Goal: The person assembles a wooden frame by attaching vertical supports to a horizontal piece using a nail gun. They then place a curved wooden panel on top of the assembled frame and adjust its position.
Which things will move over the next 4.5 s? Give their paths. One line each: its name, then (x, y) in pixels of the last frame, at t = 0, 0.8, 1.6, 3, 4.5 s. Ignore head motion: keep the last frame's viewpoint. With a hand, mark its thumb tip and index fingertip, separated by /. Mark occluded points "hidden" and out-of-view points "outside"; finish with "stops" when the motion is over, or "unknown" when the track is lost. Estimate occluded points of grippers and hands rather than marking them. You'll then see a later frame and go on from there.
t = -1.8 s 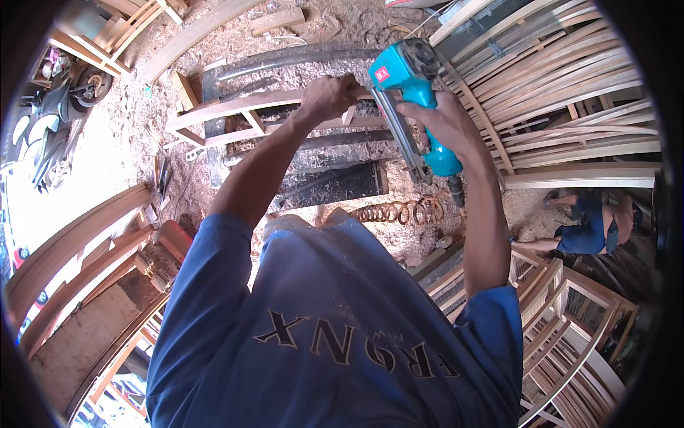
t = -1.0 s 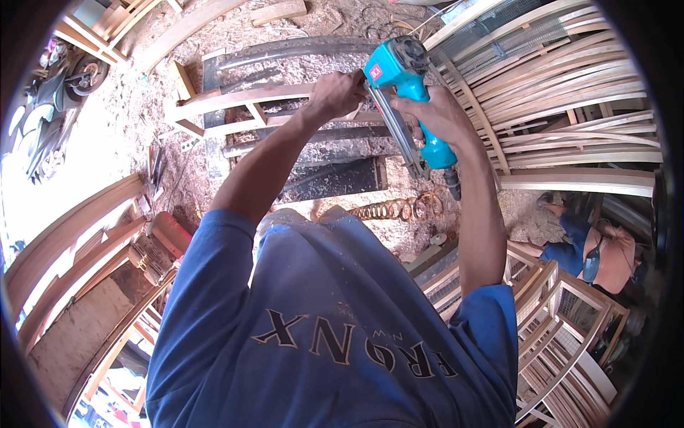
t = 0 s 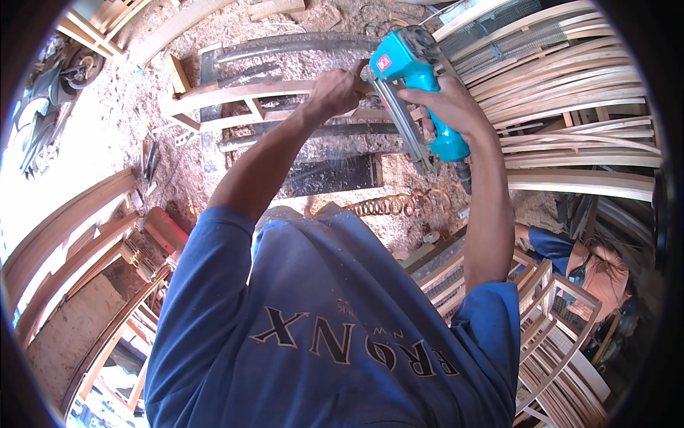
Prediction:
teal pneumatic nail gun: (417, 91) (401, 215) (373, 231) (439, 135) (416, 103)
ladder-like wooden frame: (281, 103) (307, 108) (313, 136) (285, 108) (285, 106)
left hand: (365, 89)/(365, 61) (362, 106)/(355, 99) (359, 148)/(358, 135) (322, 92)/(317, 98) (324, 92)/(321, 98)
right hand: (402, 94)/(415, 101) (390, 219)/(394, 221) (364, 243)/(373, 238) (426, 147)/(431, 153) (408, 114)/(415, 122)

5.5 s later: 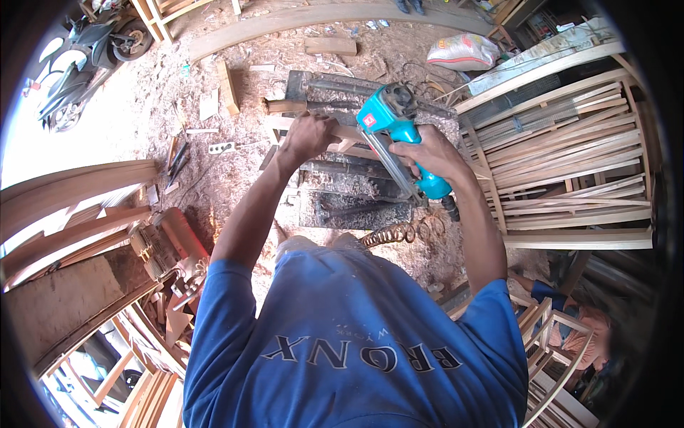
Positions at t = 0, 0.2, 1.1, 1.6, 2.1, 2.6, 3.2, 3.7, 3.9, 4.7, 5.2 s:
teal pneumatic nail gun: (398, 136) (392, 137) (402, 144) (388, 129) (524, 212) (519, 188) (517, 186) (519, 193) (516, 193) (521, 196) (463, 256)
ladder-like wooden frame: (369, 147) (368, 148) (367, 143) (377, 146) (385, 148) (392, 156) (394, 157) (394, 156) (393, 156) (390, 155) (377, 129)
left hand: (338, 137)/(334, 126) (341, 137)/(334, 129) (332, 135)/(336, 113) (304, 130)/(299, 109) (443, 159)/(442, 148) (476, 169)/(470, 166) (481, 169)/(469, 167) (476, 168)/(473, 164) (476, 168)/(472, 164) (475, 168)/(471, 162) (412, 120)/(413, 107)
right hand: (393, 149)/(404, 155) (389, 149)/(402, 157) (394, 155)/(403, 157) (380, 147)/(387, 144) (517, 210)/(517, 215) (514, 191)/(514, 193) (511, 190)/(514, 194) (513, 196)/(513, 200) (510, 195)/(512, 201) (516, 199)/(516, 200) (461, 249)/(461, 252)

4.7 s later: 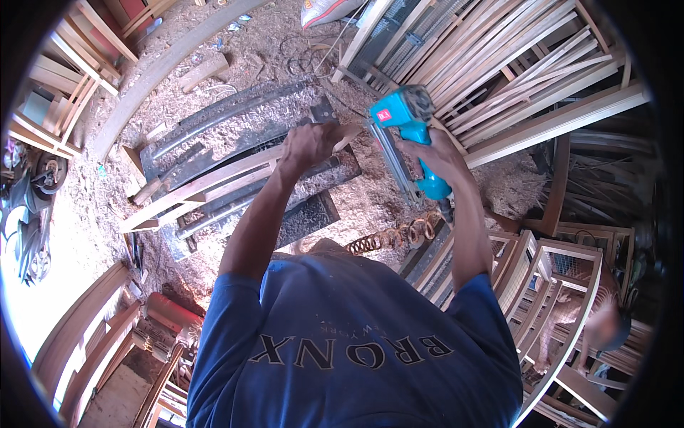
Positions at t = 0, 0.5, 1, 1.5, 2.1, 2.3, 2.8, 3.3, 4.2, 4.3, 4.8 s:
teal pneumatic nail gun: (409, 137) (390, 229) (368, 243) (343, 247) (285, 286) (248, 300) (207, 282) (166, 269) (189, 290) (183, 298) (197, 314)
ladder-like wooden frame: (242, 180) (229, 155) (226, 152) (213, 148) stops
left hand: (340, 134)/(335, 128) (252, 126)/(247, 111) (210, 137)/(211, 129) (271, 357)/(275, 359) (236, 365)/(239, 364) (209, 372)/(211, 368) (194, 363)/(186, 364) (200, 363)/(192, 363) (202, 363)/(195, 368) (208, 364)/(201, 366) (216, 364)/(215, 360)
right hand: (401, 147)/(407, 145) (380, 225)/(388, 224) (358, 244)/(364, 241) (338, 260)/(344, 256) (290, 300)/(293, 284) (256, 312)/(255, 298) (210, 287)/(208, 280) (172, 276)/(164, 269) (200, 296)/(190, 284) (196, 305)/(184, 293) (205, 326)/(206, 314)

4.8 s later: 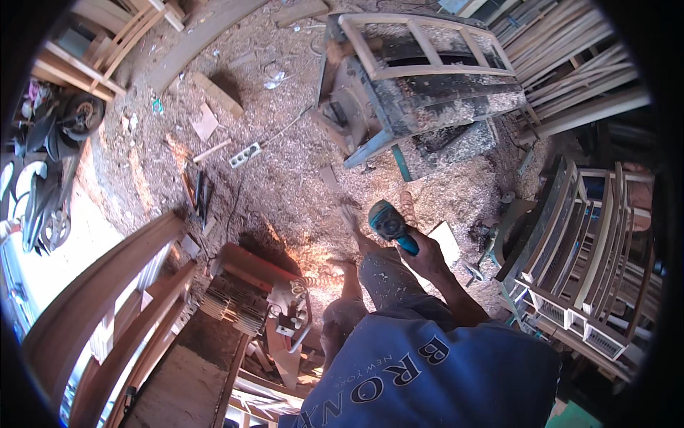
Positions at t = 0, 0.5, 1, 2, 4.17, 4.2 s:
teal pneumatic nail gun: (392, 227) (485, 169) (463, 115) (459, 106) hidden hidden
ladder-like wooden frame: (440, 45) (440, 45) (440, 45) (448, 46) (555, 176) (556, 181)
left hand: (336, 327)/(332, 322) (309, 278)/(309, 274) (314, 260)/(310, 257) (348, 53)/(341, 61) (622, 78)/(620, 75) (622, 83)/(619, 80)
right hand: (399, 246)/(404, 227) (497, 170)/(488, 168) (468, 116)/(459, 115) (354, 255)/(356, 255) (545, 290)/(541, 275) (549, 297)/(545, 285)

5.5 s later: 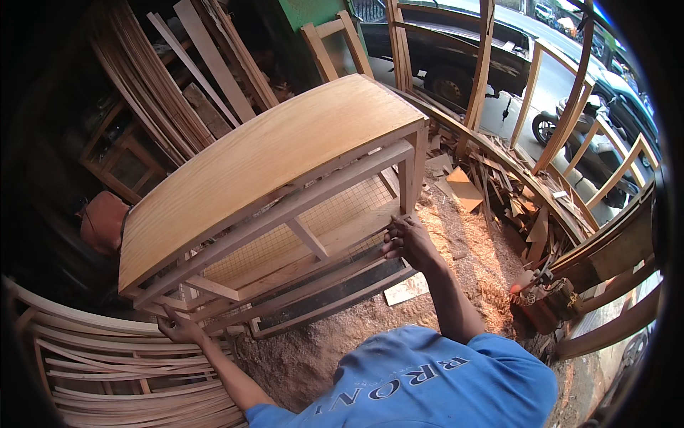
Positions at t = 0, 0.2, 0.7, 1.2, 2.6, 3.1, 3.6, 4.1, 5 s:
ladder-like wooden frame: (273, 244) (271, 248) (266, 243) (273, 238) (260, 233) (260, 234) (263, 236) stops
left hand: (166, 306)/(161, 311) (170, 300)/(161, 304) (168, 291)/(159, 296) (205, 280)/(188, 277) (208, 246)/(224, 255) (208, 245)/(222, 267) (213, 243)/(226, 251) stops
right hand: (395, 216)/(391, 226) (395, 212)/(394, 216) (373, 215)/(385, 216) (307, 199)/(315, 216) (295, 199)/(306, 218) (295, 199)/(306, 216) (300, 195)/(307, 212) stops

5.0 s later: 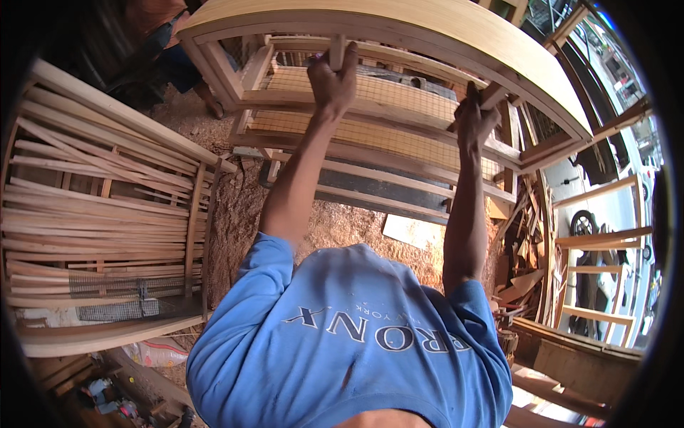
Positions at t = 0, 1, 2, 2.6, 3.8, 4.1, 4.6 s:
left hand: (353, 47)/(350, 72) (347, 47)/(346, 69) (347, 47)/(347, 71) (346, 51)/(346, 74) (345, 56)/(347, 68) (348, 60)/(348, 76) (348, 52)/(347, 72)

